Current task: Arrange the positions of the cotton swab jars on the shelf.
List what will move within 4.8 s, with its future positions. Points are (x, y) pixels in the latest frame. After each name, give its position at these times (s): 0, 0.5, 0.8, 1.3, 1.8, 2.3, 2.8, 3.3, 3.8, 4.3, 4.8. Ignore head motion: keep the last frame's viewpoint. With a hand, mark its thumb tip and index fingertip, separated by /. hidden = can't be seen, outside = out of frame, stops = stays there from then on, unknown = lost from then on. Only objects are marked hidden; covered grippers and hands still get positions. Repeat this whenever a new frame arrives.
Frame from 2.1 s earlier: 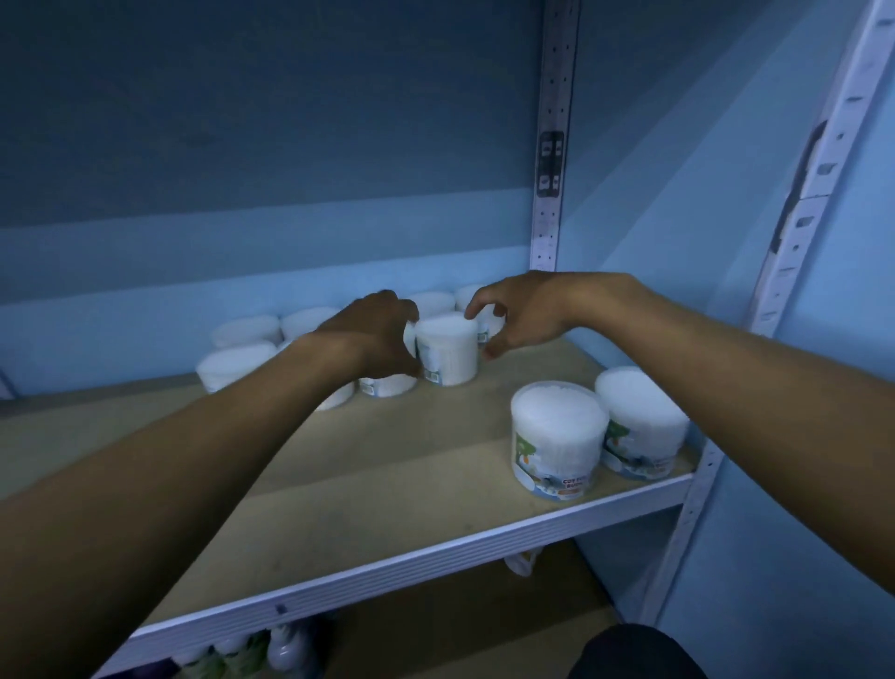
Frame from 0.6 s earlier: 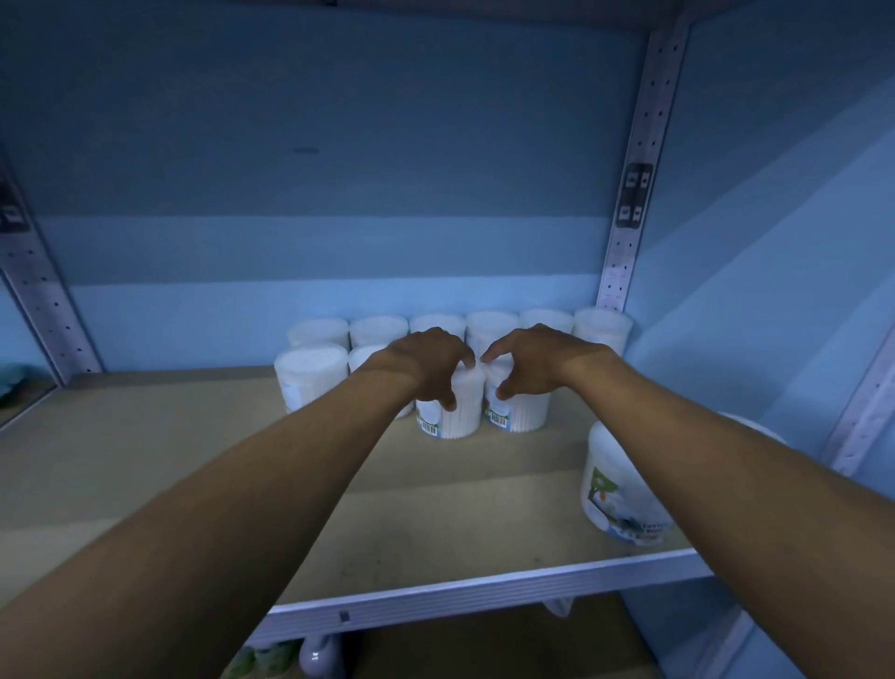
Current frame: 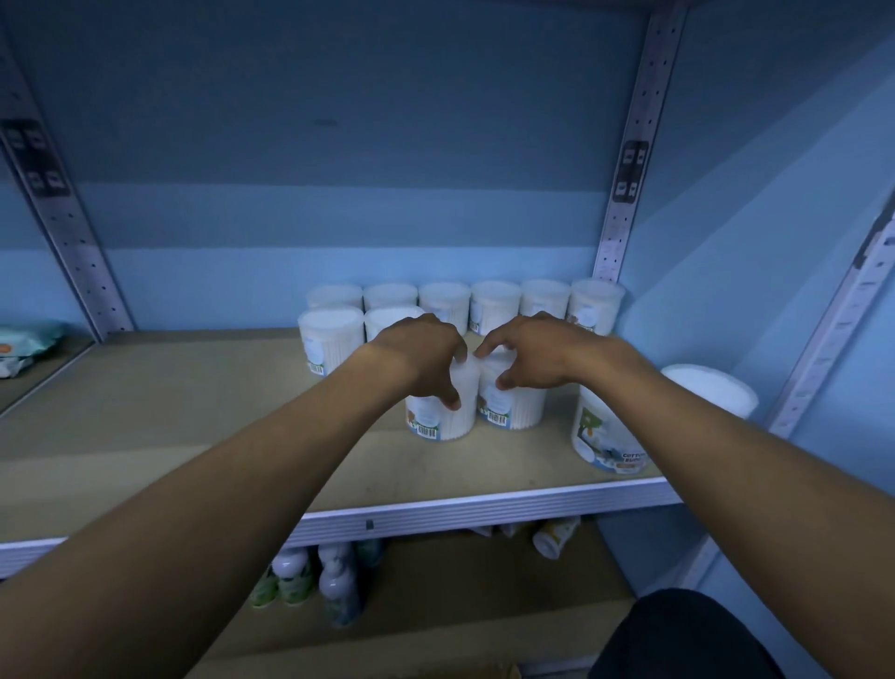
clear cotton swab jar: (442, 402) (437, 426) (436, 430) (435, 426) (445, 434) (442, 436) (448, 436) (453, 433) (453, 432) (453, 431) (458, 437)
clear cotton swab jar: (512, 392) (516, 424) (519, 431) (524, 428) (536, 431) (537, 430) (536, 433) (543, 433) (543, 433) (544, 434) (519, 432)
left hand: (463, 402)/(466, 350) (465, 429)/(453, 377) (461, 447)/(450, 379) (435, 425)/(459, 364) (489, 436)/(467, 358) (491, 435)/(462, 378) (482, 438)/(474, 377) (495, 431)/(463, 381) (500, 427)/(455, 380) (499, 412)/(459, 359) (374, 372)/(369, 337)
right hand: (496, 379)/(475, 347) (506, 415)/(485, 377) (506, 427)/(489, 382) (493, 422)/(498, 368) (511, 418)/(493, 360) (543, 433)/(494, 380) (516, 426)/(493, 375) (531, 432)/(496, 383) (531, 431)/(498, 382) (515, 414)/(494, 374) (441, 370)/(434, 343)

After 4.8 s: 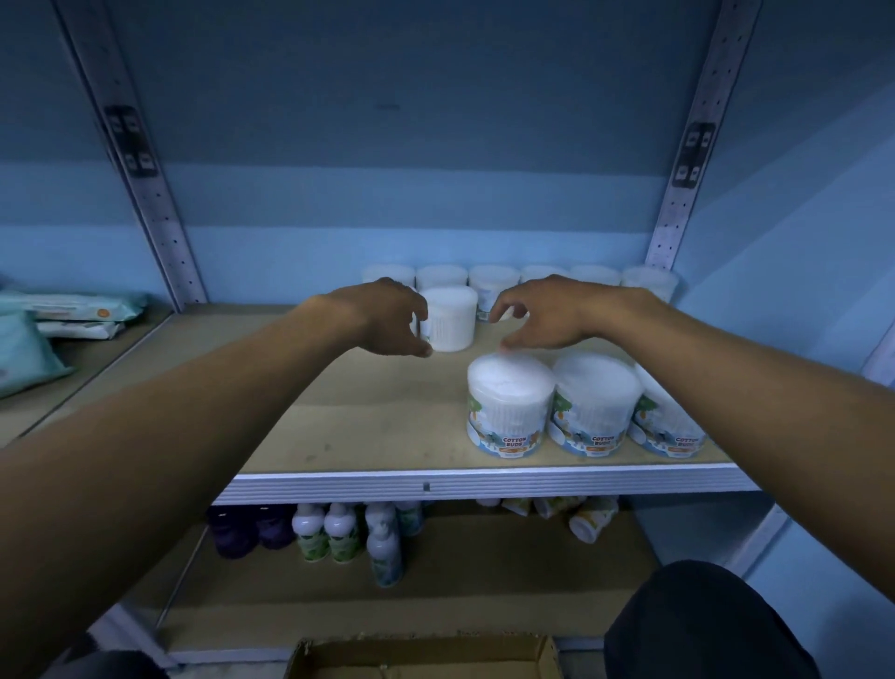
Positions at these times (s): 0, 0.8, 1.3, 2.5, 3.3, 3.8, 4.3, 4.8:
clear cotton swab jar: (394, 307) (387, 310) (388, 316) (349, 379) (327, 418) stops
clear cotton swab jar: (447, 318) (440, 312) (442, 317) (422, 380) (411, 417) stops
left hand: (433, 346)/(428, 314) (399, 324)/(400, 285) (401, 324)/(403, 288) (376, 378)/(379, 329) (362, 418)/(365, 357) (342, 407)/(360, 328) (336, 408)/(351, 346) (366, 405)/(348, 329)
right hand: (498, 347)/(490, 321) (427, 316)/(426, 283) (426, 314)/(421, 285) (399, 371)/(395, 333) (393, 414)/(393, 367) (377, 391)/(401, 342) (381, 403)/(413, 373) (396, 406)/(391, 356)

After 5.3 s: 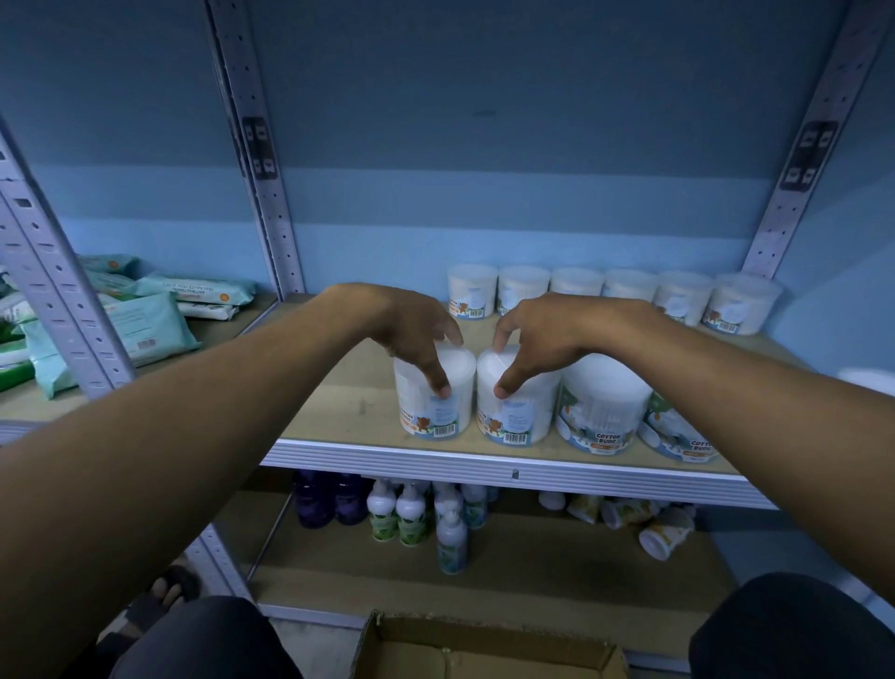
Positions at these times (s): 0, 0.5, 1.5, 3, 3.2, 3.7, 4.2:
clear cotton swab jar: (435, 396) (434, 393) (436, 395) (437, 396) (436, 373) stops
left hand: (452, 388)/(459, 342) (471, 382)/(460, 327) (451, 389)/(458, 334) (460, 387)/(454, 341) (480, 362)/(472, 321) (614, 327)/(606, 288) (709, 311)/(700, 271)
right hand: (490, 396)/(497, 350) (488, 385)/(486, 338) (494, 390)/(485, 346) (497, 388)/(485, 347) (520, 360)/(513, 327) (676, 331)/(667, 315) (746, 318)/(739, 302)

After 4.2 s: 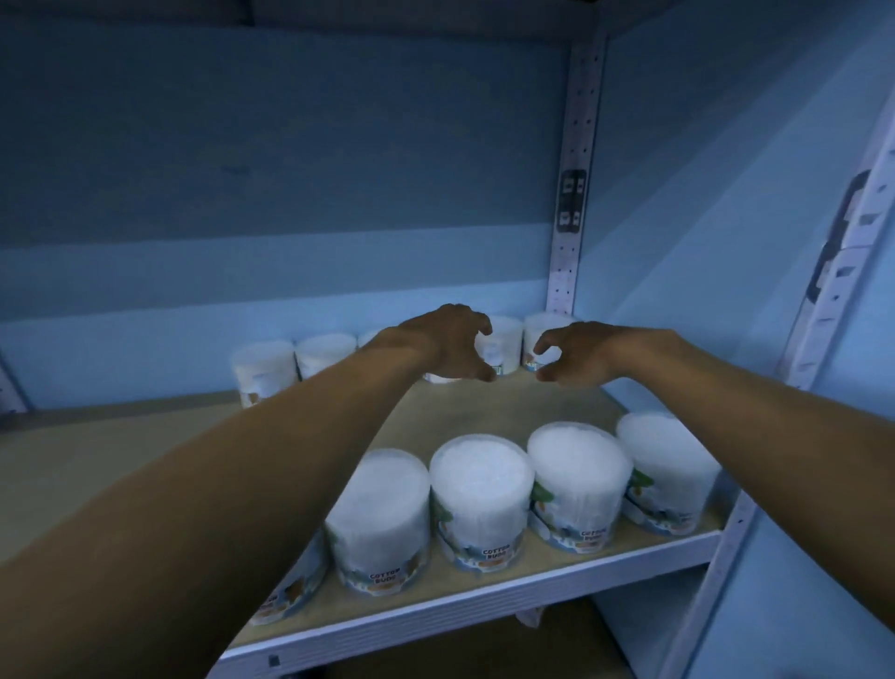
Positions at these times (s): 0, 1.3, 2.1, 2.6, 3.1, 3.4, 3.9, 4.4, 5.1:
clear cotton swab jar: (499, 344) (497, 349) (509, 381) (517, 406) stops
clear cotton swab jar: (547, 340) (548, 347) (574, 380) (587, 398) stops
left hand: (497, 373)/(489, 327) (509, 349)/(514, 313) (530, 380)/(527, 341) (545, 411)/(531, 371) (546, 394)/(523, 358) (556, 393)/(519, 367) (548, 400)/(527, 364) (559, 384)/(516, 356) (558, 381)/(515, 350)
right hand: (536, 372)/(534, 352) (531, 338)/(528, 308) (556, 374)/(543, 341) (572, 399)/(554, 355) (568, 389)/(579, 355) (578, 389)/(567, 357) (563, 387)/(571, 352) (578, 388)/(554, 355) (567, 381)/(557, 355)

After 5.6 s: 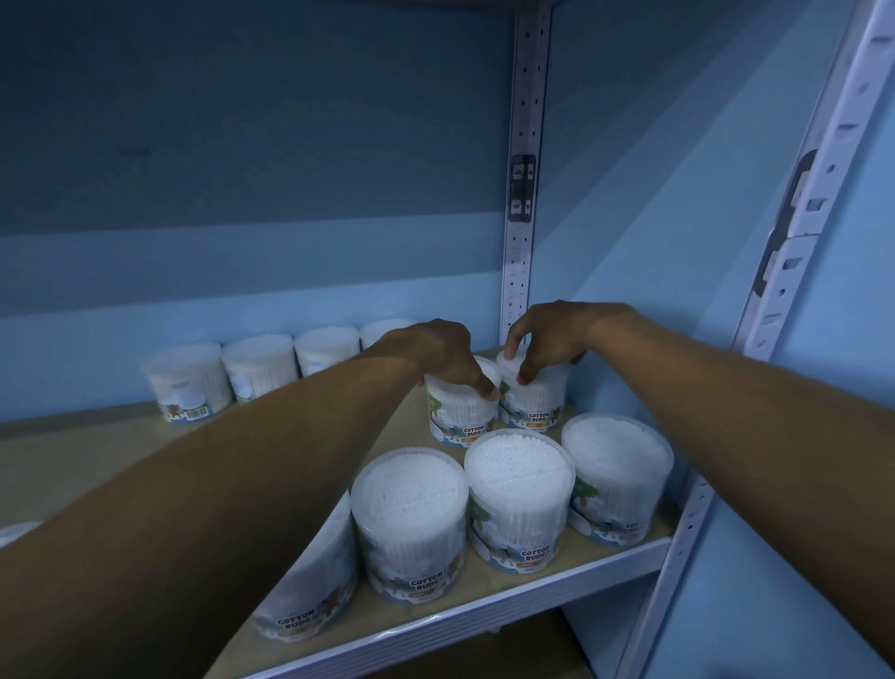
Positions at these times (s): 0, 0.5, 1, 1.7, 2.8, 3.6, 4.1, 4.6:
clear cotton swab jar: (463, 406) (462, 405) (462, 408) (468, 417) (476, 422) stops
clear cotton swab jar: (533, 393) (532, 394) (534, 397) (551, 406) (559, 412) (542, 397) stops
clear cotton swab jar: (385, 333) (385, 333) (385, 333) (385, 333) (385, 333) (385, 333) (375, 352) (377, 355)
left hand: (499, 393)/(461, 360) (499, 386)/(464, 359) (500, 393)/(461, 365) (509, 402)/(468, 381) (518, 415)/(478, 380) (378, 371)/(371, 328) (351, 350)/(347, 310) (349, 355)/(344, 321)
right hand: (517, 381)/(506, 357) (505, 375)/(499, 350) (512, 385)/(498, 358) (529, 405)/(509, 375) (540, 416)/(519, 381) (439, 374)/(442, 346) (373, 350)/(385, 311) (360, 341)/(364, 313)

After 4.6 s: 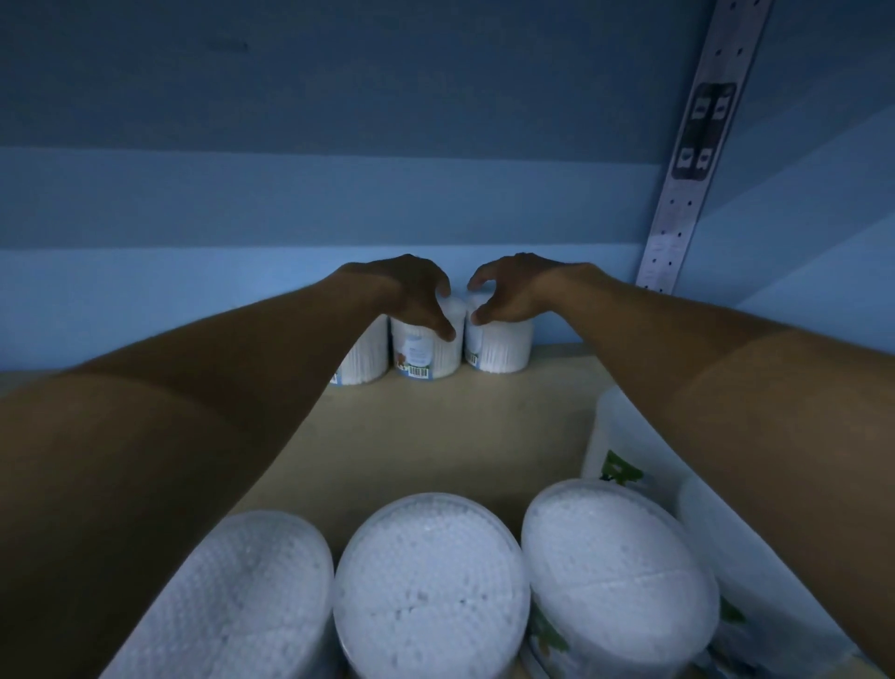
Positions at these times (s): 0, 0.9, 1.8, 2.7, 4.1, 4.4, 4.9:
clear cotton swab jar: (427, 340) (427, 362) (410, 421) (400, 424) (397, 423) stops
clear cotton swab jar: (499, 336) (508, 356) (510, 414) (507, 422) (502, 422) stops
left hand: (456, 332)/(447, 289) (464, 355)/(450, 306) (457, 414)/(434, 352) (435, 397)/(420, 352) (447, 399)/(409, 329) (430, 415)/(413, 347) (446, 407)/(413, 339)
right hand: (470, 315)/(471, 281) (482, 333)/(476, 300) (475, 393)/(461, 354) (479, 400)/(478, 360) (479, 394)/(474, 348) (480, 407)/(484, 360) (473, 400)/(465, 348)

